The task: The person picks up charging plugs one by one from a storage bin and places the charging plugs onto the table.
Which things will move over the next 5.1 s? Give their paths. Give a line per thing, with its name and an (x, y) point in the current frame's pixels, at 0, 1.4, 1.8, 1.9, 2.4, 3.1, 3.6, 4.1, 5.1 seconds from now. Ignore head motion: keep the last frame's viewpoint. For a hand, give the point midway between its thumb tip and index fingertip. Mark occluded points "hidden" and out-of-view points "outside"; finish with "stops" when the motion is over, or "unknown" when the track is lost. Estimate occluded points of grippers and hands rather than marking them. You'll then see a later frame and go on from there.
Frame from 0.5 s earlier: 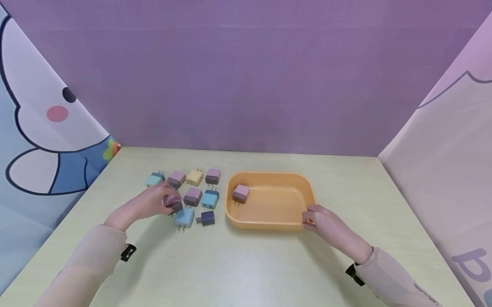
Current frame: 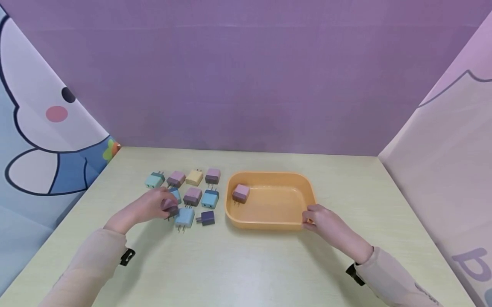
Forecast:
left hand: (171, 210) (170, 217) (170, 217) (171, 216) (182, 200) (216, 189) (231, 183) (246, 186) (247, 194)

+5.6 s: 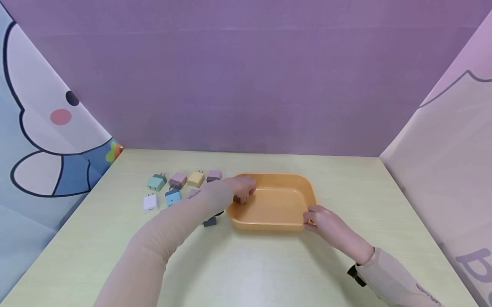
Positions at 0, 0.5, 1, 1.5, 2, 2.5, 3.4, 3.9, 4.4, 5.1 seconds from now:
pink and purple charging plug: (241, 195) (242, 194) (242, 194) (240, 193) (233, 195) (228, 191) (204, 186) (182, 189) (161, 199) (148, 218)
left hand: (242, 199) (244, 197) (245, 198) (243, 197) (236, 197) (231, 197) (205, 194) (185, 195) (165, 201) (156, 216)

